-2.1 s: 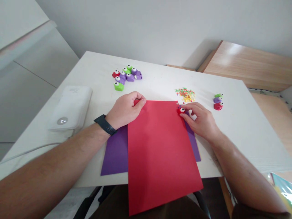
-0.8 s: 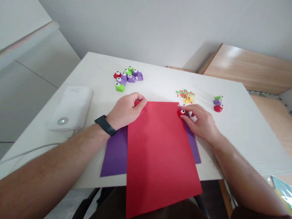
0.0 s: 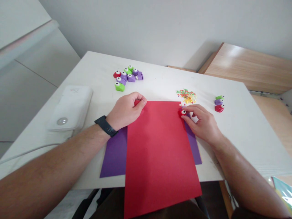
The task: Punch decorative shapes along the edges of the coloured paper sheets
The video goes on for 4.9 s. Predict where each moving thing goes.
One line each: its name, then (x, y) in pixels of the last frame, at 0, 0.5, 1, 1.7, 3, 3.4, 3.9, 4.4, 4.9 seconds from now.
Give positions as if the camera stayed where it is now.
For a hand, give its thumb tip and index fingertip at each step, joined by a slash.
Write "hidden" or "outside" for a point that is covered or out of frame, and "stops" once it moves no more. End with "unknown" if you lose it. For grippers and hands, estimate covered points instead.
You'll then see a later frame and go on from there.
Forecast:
right hand: (184, 116)/(181, 111) (184, 116)/(182, 112) (184, 116)/(181, 112) (184, 115)/(181, 111) (184, 115)/(181, 110) (185, 115)/(183, 109) (184, 118)/(179, 116) (183, 118)/(179, 119) (183, 117)/(180, 121)

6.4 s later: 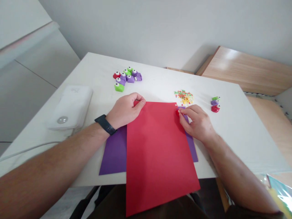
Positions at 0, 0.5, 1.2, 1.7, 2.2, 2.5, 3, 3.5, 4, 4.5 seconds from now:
red craft punch: (178, 113) (182, 112) (188, 109) (197, 107) (203, 107) (203, 107) (202, 108) (201, 108) (200, 108) (207, 106)
right hand: (181, 116)/(178, 115) (182, 115)/(180, 110) (187, 110)/(186, 107) (195, 108)/(196, 107) (196, 108)/(195, 101) (188, 117)/(178, 115) (191, 113)/(182, 107) (189, 113)/(181, 107) (198, 108)/(195, 102) (207, 106)/(206, 101)

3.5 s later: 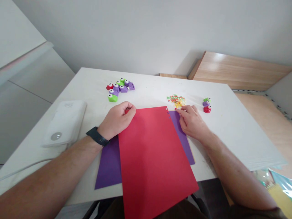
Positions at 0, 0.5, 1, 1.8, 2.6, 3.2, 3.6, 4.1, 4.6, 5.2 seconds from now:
red paper sheet: (152, 156) (153, 156) (154, 157) (155, 156) (158, 157) (158, 161) (156, 155) (155, 154) (155, 151) (156, 150)
red craft punch: (193, 110) (192, 111) (199, 108) (202, 108) stops
green craft punch: (113, 98) (113, 98) (113, 98) (113, 98) (113, 98) (112, 94) (167, 96) (178, 109) (178, 110) (177, 111)
left hand: (137, 108)/(135, 113) (137, 109)/(136, 112) (138, 112)/(137, 111) (136, 112)/(139, 111) (136, 114)/(138, 112) (136, 114)/(139, 113) (135, 111)/(139, 110) (135, 110)/(136, 109) stops
right hand: (182, 117)/(175, 112) (191, 111)/(188, 105) (200, 107)/(198, 103) (194, 105)/(195, 99) (122, 99)/(122, 94) (114, 97)/(116, 94) (163, 99)/(166, 93) (179, 110)/(176, 105) (176, 113)/(175, 106) (175, 116)/(174, 109)

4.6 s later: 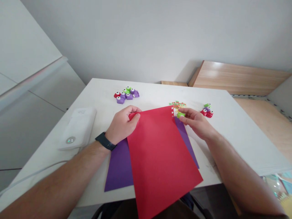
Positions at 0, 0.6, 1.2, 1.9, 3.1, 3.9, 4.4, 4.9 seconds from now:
green craft punch: (181, 115) (180, 116) (179, 117) (180, 119) (180, 118) (179, 120) stops
right hand: (179, 118)/(177, 112) (178, 120)/(177, 114) (177, 121)/(176, 116) (177, 124)/(177, 118) (177, 122)/(176, 118) (176, 125)/(175, 119) stops

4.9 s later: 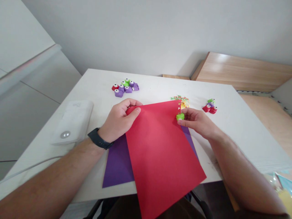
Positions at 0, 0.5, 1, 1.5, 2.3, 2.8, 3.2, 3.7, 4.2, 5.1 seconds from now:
red paper sheet: (162, 151) (162, 151) (162, 151) (162, 151) (163, 151) (164, 150) (162, 147) (160, 143) stops
green craft punch: (180, 117) (180, 117) (181, 116) (181, 116) (181, 116) (182, 115) (184, 114) (183, 112) (187, 109) (191, 106)
left hand: (143, 108)/(141, 108) (143, 108)/(141, 107) (143, 109)/(141, 107) (143, 109)/(141, 107) (144, 110)/(142, 108) (144, 109)/(142, 108) (145, 109)/(140, 103) (144, 107)/(146, 103) stops
right hand: (177, 122)/(177, 116) (177, 121)/(177, 117) (177, 121)/(178, 118) (177, 121)/(178, 118) (176, 121)/(178, 118) (177, 120)/(178, 117) (179, 117)/(180, 115) (179, 115)/(180, 111) (183, 111)/(184, 107) (195, 98)/(187, 108)

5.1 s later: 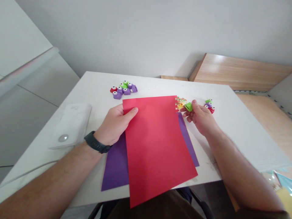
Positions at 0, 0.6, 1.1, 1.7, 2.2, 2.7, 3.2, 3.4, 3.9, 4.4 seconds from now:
red paper sheet: (156, 144) (156, 144) (156, 145) (156, 145) (156, 145) (156, 146) (158, 150) stops
green craft punch: (188, 106) (187, 108) (187, 109) (189, 109) (196, 110) (197, 110) (196, 112) (195, 113) (195, 113) hidden
purple craft punch: (134, 89) (134, 89) (134, 89) (134, 89) (134, 89) (134, 89) (134, 89) (134, 89) (137, 87) (141, 90)
left hand: (142, 109)/(143, 106) (143, 108)/(143, 106) (142, 109)/(143, 106) (140, 108)/(143, 105) (142, 110)/(143, 105) (140, 108)/(143, 106) (141, 112)/(142, 112) (141, 112)/(144, 111) (142, 113)/(143, 113) (141, 112)/(144, 111)
right hand: (193, 99)/(185, 109) (186, 104)/(186, 112) (187, 106)/(186, 111) (189, 104)/(189, 110) (197, 107)/(197, 109) (197, 105)/(198, 105) (177, 103)/(178, 98) (152, 99)/(150, 92) (131, 91)/(136, 88) (142, 91)/(141, 85)

